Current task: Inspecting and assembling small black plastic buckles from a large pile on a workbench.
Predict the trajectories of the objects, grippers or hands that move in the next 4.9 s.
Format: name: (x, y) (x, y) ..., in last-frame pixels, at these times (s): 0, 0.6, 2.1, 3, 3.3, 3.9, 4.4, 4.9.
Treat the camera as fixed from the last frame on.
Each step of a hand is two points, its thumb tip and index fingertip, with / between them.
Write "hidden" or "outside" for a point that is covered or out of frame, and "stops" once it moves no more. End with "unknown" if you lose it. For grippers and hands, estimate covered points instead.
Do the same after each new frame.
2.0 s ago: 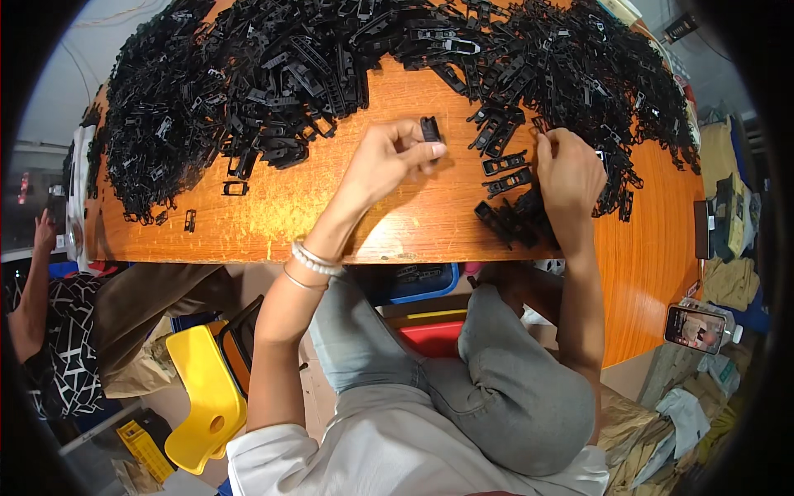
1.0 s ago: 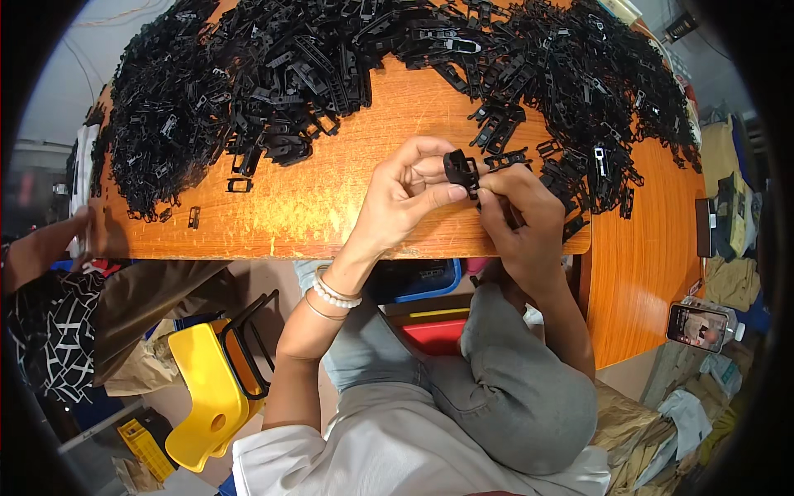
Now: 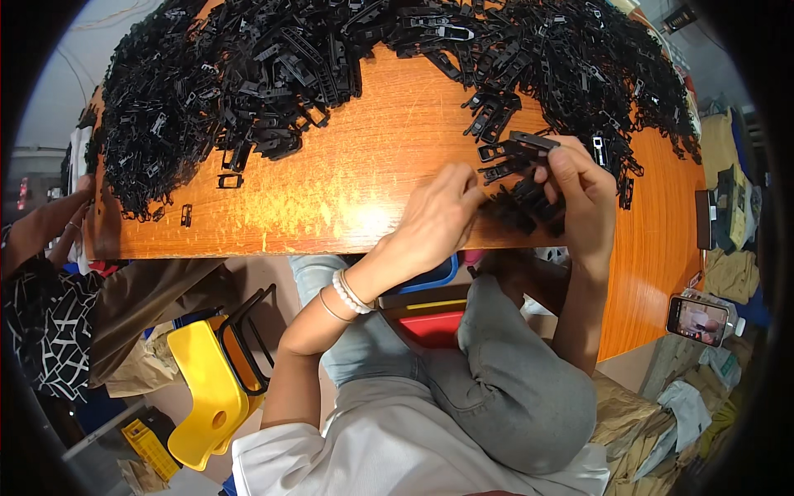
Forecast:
black plastic buckle frame: (532, 145) (473, 182) (471, 171) (455, 187) (447, 196) (437, 215) hidden hidden
black plastic buckle lever: (493, 211) (450, 177) hidden hidden hidden hidden hidden hidden
black plastic buckle cover: hidden hidden hidden (472, 159) (443, 173) (431, 205) hidden hidden
left hand: (475, 213)/(475, 197) (436, 160)/(455, 194) (429, 77)/(437, 64) (452, 167)/(452, 155) (436, 210)/(442, 166) (438, 240)/(440, 198) (268, 152)/(263, 137) (338, 169)/(322, 165)
right hand: (555, 150)/(535, 158) (494, 185)/(496, 189) (498, 177)/(486, 171) (477, 196)/(480, 177) (474, 205)/(476, 178) (465, 213)/(460, 192) (434, 260)/(420, 250) (562, 138)/(558, 130)

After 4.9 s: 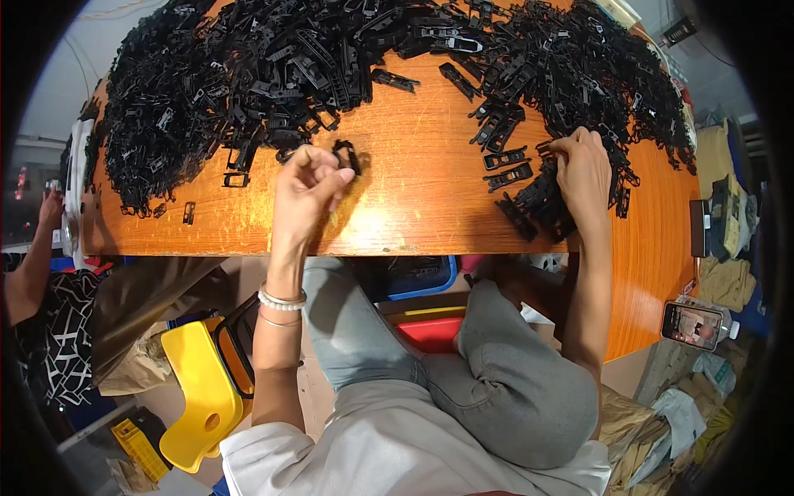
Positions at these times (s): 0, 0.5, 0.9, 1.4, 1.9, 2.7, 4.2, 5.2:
black plastic buckle frame: (346, 156) (433, 188) (435, 200) (470, 178) (490, 167) (465, 179) (455, 195) hidden
black plastic buckle lever: (395, 81) (395, 81) (395, 81) (395, 81) (445, 107) (451, 175) hidden hidden
left hand: (347, 172)/(332, 167) (436, 207)/(430, 170) (443, 217)/(440, 183) (445, 165)/(451, 156) (430, 119)/(424, 116) (478, 188)/(475, 185) (449, 206)/(455, 148) (288, 155)/(285, 148)
right hand: (563, 148)/(559, 141) (466, 197)/(461, 188) (461, 212)/(457, 204) (484, 197)/(483, 184) (509, 181)/(506, 171) (490, 180)/(488, 172) (484, 202)/(481, 180) (421, 277)/(410, 266)

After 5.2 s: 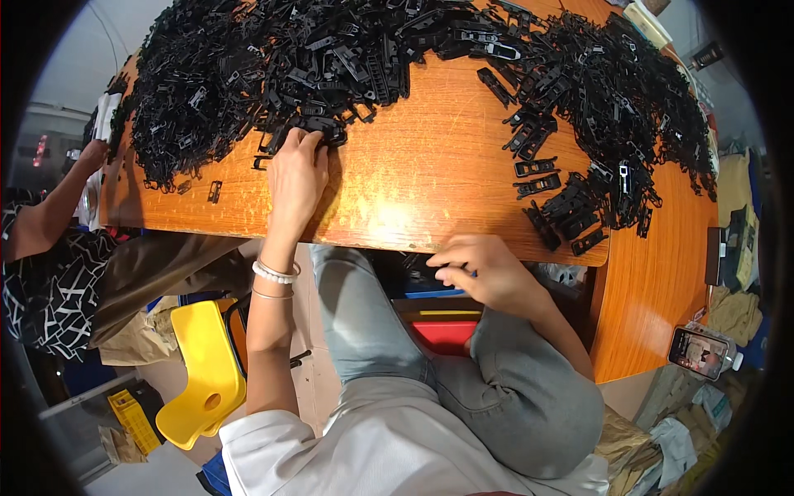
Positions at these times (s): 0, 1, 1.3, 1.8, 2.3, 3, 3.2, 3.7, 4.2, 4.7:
black plastic buckle frame: hidden (352, 146) (463, 180) (463, 168) (468, 179) (551, 157) (560, 155) (538, 153) (512, 164) (522, 173)
black plastic buckle lever: (495, 87) (495, 87) (495, 87) (495, 87) (495, 87) (495, 87) (495, 87) (511, 114) (499, 158) hidden
left hand: (319, 145)/(316, 138) (364, 150)/(349, 133) (459, 192)/(458, 159) (458, 182)/(454, 150) (463, 195)/(463, 158) (329, 75)/(326, 71) (440, 99)/(436, 97) (486, 109)/(485, 108) (521, 160)/(518, 181) (519, 170)/(514, 188)
right hand: (441, 276)/(432, 265) (579, 151)/(584, 150) (536, 172)/(539, 167) (515, 150)/(512, 143) (488, 191)/(484, 178) (566, 171)/(553, 169) (578, 170)/(565, 163) (557, 172)/(550, 162) (535, 181)/(533, 177) (537, 173)/(524, 171)

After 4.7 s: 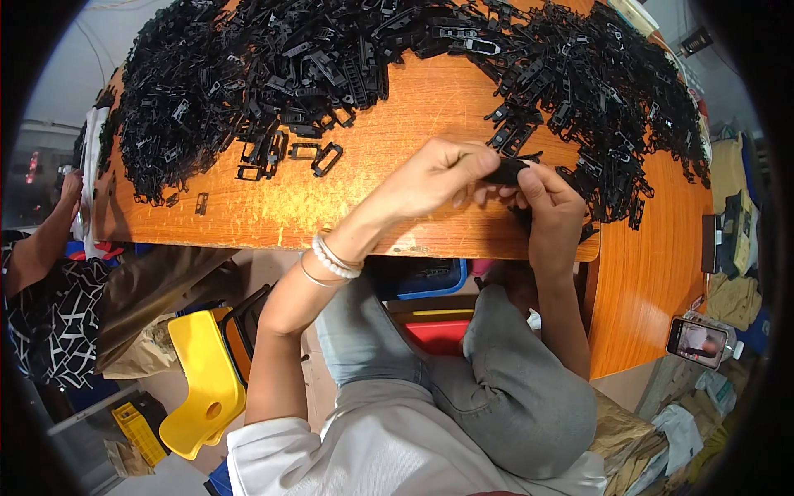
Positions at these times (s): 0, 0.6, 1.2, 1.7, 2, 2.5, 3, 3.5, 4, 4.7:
black plastic buckle frame: (506, 171) (492, 173) (465, 206) (445, 228) (442, 231) (446, 223) hidden hidden hidden hidden
black plastic buckle frame: (328, 160) (328, 160) (328, 160) (328, 160) (328, 160) (328, 160) (341, 157) (428, 199) (567, 154) (507, 194)
black plastic buckle lever: (528, 222) (528, 222) (528, 222) (528, 222) (528, 222) (528, 222) (528, 222) (528, 222) (528, 222) (475, 183)
black plastic buckle cover: hidden (355, 70) (451, 189) (447, 203) (446, 205) (445, 211) hidden hidden hidden hidden
left hand: (501, 169)/(498, 187) (353, 91)/(343, 81) (430, 226)/(458, 162) (431, 239)/(445, 196) (430, 240)/(443, 200) (440, 248)/(443, 216) (347, 166)/(343, 158) (431, 214)/(437, 188) (490, 186)/(497, 189) (478, 201)/(488, 191)
right hand: (522, 170)/(509, 169) (518, 177)/(505, 180) (486, 211)/(482, 202) (470, 241)/(472, 184) (464, 242)/(466, 188) (472, 229)/(464, 197) (470, 203)/(470, 193) (458, 208)/(454, 200) (581, 172)/(571, 164) (535, 189)/(524, 193)

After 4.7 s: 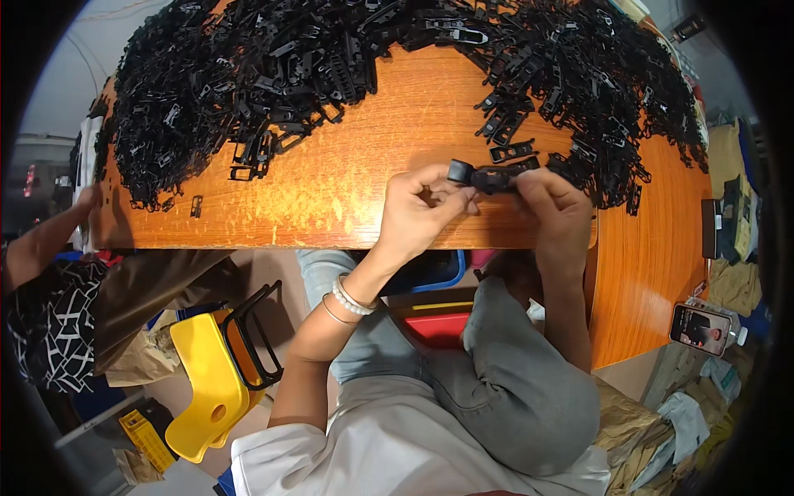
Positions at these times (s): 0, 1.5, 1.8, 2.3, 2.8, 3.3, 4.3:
black plastic buckle frame: (494, 181) (445, 188) (434, 190) (428, 202) (426, 212) hidden hidden
black plastic buckle cover: hidden hidden (397, 158) (427, 179) (432, 199) hidden hidden
left hand: (466, 191)/(475, 180) (310, 95)/(312, 83) (374, 173)/(375, 143) (429, 217)/(423, 167) (423, 234)/(426, 195) (332, 123)/(325, 117) (417, 176)/(411, 146)
right hand: (524, 176)/(512, 180) (476, 189)/(467, 176) (467, 193)/(461, 176) (463, 208)/(456, 186) (462, 208)/(457, 181) (427, 262)/(420, 249) (545, 106)/(533, 81)

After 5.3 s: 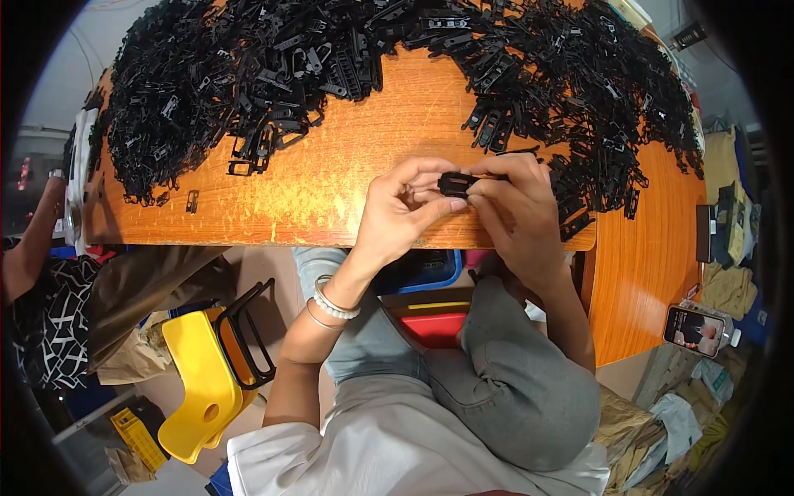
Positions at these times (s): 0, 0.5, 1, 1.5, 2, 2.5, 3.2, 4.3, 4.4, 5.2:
black plastic buckle frame: (457, 185) (592, 145) (530, 163) (505, 163) (479, 174) (464, 187) (459, 189) (447, 212) (432, 236) hidden
black plastic buckle lever: (515, 152) (515, 152) (510, 141) (485, 153) hidden hidden hidden hidden hidden hidden
left hand: (455, 201)/(453, 164) (511, 161)/(500, 162) (485, 140)/(489, 146) (466, 121)/(475, 171) (500, 180)/(504, 189) (359, 72)/(334, 59) (374, 117)/(356, 114) (449, 225)/(460, 212) (418, 199)/(425, 191) (390, 134)/(371, 123)
right hand: (478, 197)/(481, 191) (607, 167)/(598, 155) (549, 170)/(541, 164) (529, 176)/(523, 176) (507, 188)/(507, 175) (496, 187)/(483, 177) (487, 191)/(479, 178) (475, 217)/(471, 189) (463, 228)/(455, 207) (540, 128)/(548, 112)

